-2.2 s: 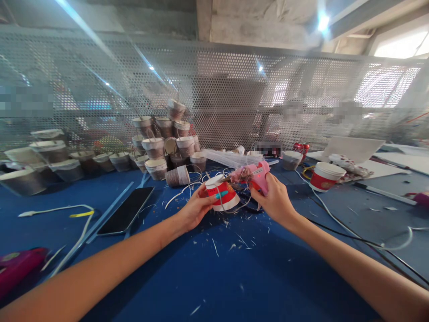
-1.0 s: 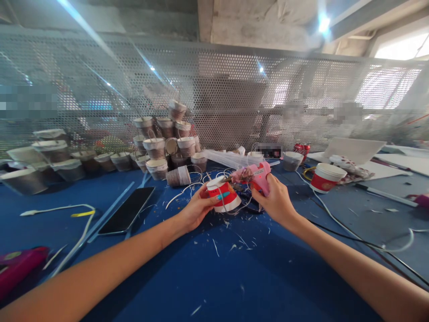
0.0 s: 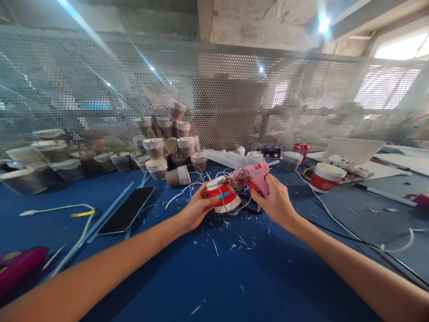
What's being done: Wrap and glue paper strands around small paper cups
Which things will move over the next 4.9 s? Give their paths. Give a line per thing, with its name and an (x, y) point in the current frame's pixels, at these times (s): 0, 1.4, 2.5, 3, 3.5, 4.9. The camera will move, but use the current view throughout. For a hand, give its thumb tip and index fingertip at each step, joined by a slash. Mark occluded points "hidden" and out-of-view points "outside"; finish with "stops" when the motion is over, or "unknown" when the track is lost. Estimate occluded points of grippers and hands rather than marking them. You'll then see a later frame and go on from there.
red and white paper cup: (223, 195) (222, 194) (222, 197) (217, 197) (221, 199) (228, 209)
pink hot glue gun: (253, 176) (256, 172) (289, 173) (301, 191) stops
thin paper strand: (223, 200) (221, 199) (223, 201) (228, 202) (236, 203) (241, 188)
left hand: (222, 198)/(220, 184) (218, 197)/(218, 183) (222, 200)/(221, 184) (226, 201)/(218, 185) (228, 205)/(223, 188) (225, 213)/(233, 197)
right hand: (254, 188)/(264, 190) (260, 184)/(267, 189) (283, 180)/(289, 178) (233, 202)/(238, 198) (237, 203)/(242, 218) (245, 185)/(249, 202)

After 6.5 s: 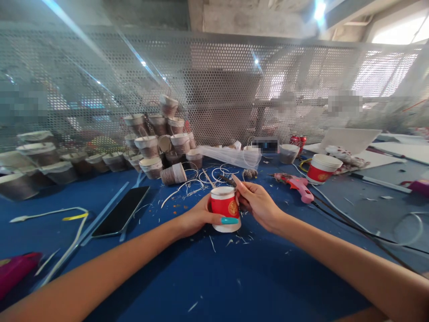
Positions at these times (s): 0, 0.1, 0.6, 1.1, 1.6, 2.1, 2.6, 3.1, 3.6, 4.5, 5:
red and white paper cup: (225, 209) (223, 209) (221, 210) (221, 211) (215, 194) (212, 192) (210, 189) (213, 191) stops
pink hot glue gun: (297, 184) (297, 184) (297, 184) (297, 184) (297, 184) (288, 180) (277, 160) (251, 170) stops
thin paper strand: (233, 181) (232, 181) (232, 182) (230, 183) (237, 181) (228, 188) (226, 185) (231, 191) (233, 193) stops
left hand: (228, 221)/(233, 199) (228, 220)/(233, 200) (223, 219)/(230, 199) (221, 221)/(230, 201) (216, 202)/(218, 182) (214, 199)/(218, 181) (211, 195)/(212, 180) (212, 197)/(215, 182) stops
right hand: (236, 180)/(240, 198) (235, 181)/(240, 197) (235, 184)/(241, 198) (234, 185)/(241, 200) (252, 173)/(247, 182) (282, 184)/(296, 181) (271, 170)/(277, 168) (248, 183)/(262, 182) stops

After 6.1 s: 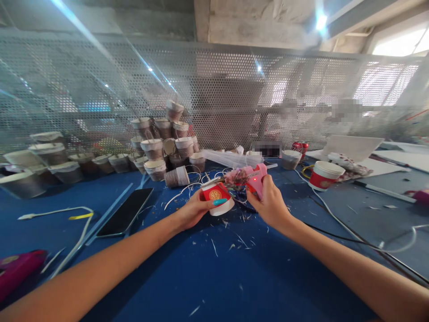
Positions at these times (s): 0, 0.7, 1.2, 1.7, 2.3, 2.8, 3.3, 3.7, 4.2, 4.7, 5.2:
red and white paper cup: (217, 197) (217, 197) (216, 197) (216, 197) (217, 197) (216, 197) (217, 198) (220, 201) (222, 208) stops
pink hot glue gun: (250, 177) (252, 177) (252, 177) (252, 177) (270, 176) (289, 187) (297, 194) stops
thin paper strand: (236, 198) (235, 197) (235, 197) (234, 197) (234, 196) (233, 196) (232, 199) (234, 188) (240, 187) stops
left hand: (218, 203)/(221, 185) (217, 204)/(221, 186) (217, 205)/(222, 190) (215, 206)/(221, 189) (215, 203)/(222, 189) (217, 204)/(223, 189) (220, 203)/(224, 192) (221, 208)/(225, 193) (222, 216)/(228, 199) (220, 215)/(227, 199) (218, 215)/(227, 197)
right hand: (249, 190)/(261, 189) (252, 189)/(263, 188) (252, 188)/(262, 187) (252, 189)/(262, 187) (268, 185)/(276, 182) (281, 187)/(293, 185) (231, 205)/(237, 204) (240, 191)/(243, 209) (246, 183)/(247, 199) (247, 181)/(248, 197) (243, 185)/(247, 200)

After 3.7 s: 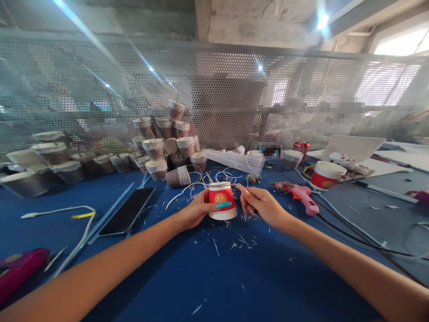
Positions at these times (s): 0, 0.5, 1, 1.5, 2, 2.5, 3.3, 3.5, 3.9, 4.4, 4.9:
red and white paper cup: (222, 200) (223, 208) (223, 207) (223, 207) (226, 211) (228, 214) (218, 205) (218, 204) (222, 207) stops
left hand: (223, 208)/(227, 192) (223, 215)/(229, 198) (222, 214)/(228, 198) (220, 214)/(228, 197) (222, 218)/(233, 199) (224, 222)/(236, 206) (219, 211)/(228, 198) (219, 210)/(229, 198) (218, 211)/(229, 201) (219, 212)/(231, 199) (218, 213)/(234, 201)
right hand: (241, 191)/(245, 208) (248, 182)/(249, 198) (249, 181)/(250, 197) (245, 184)/(248, 200) (241, 187)/(248, 202) (238, 191)/(244, 204) (240, 188)/(241, 202) (239, 189)/(244, 201) (240, 188)/(246, 199) stops

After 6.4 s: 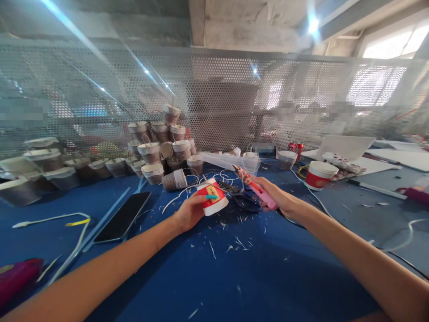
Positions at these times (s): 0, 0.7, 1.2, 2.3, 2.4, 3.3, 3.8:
pink hot glue gun: (257, 188) (245, 182) (245, 181) (246, 181) (245, 181) (244, 181) (248, 180)
thin paper strand: (226, 188) (231, 198) stops
right hand: (252, 178)/(257, 195) (244, 193)/(255, 188) (244, 193)/(255, 187) (246, 192)/(256, 187) stops

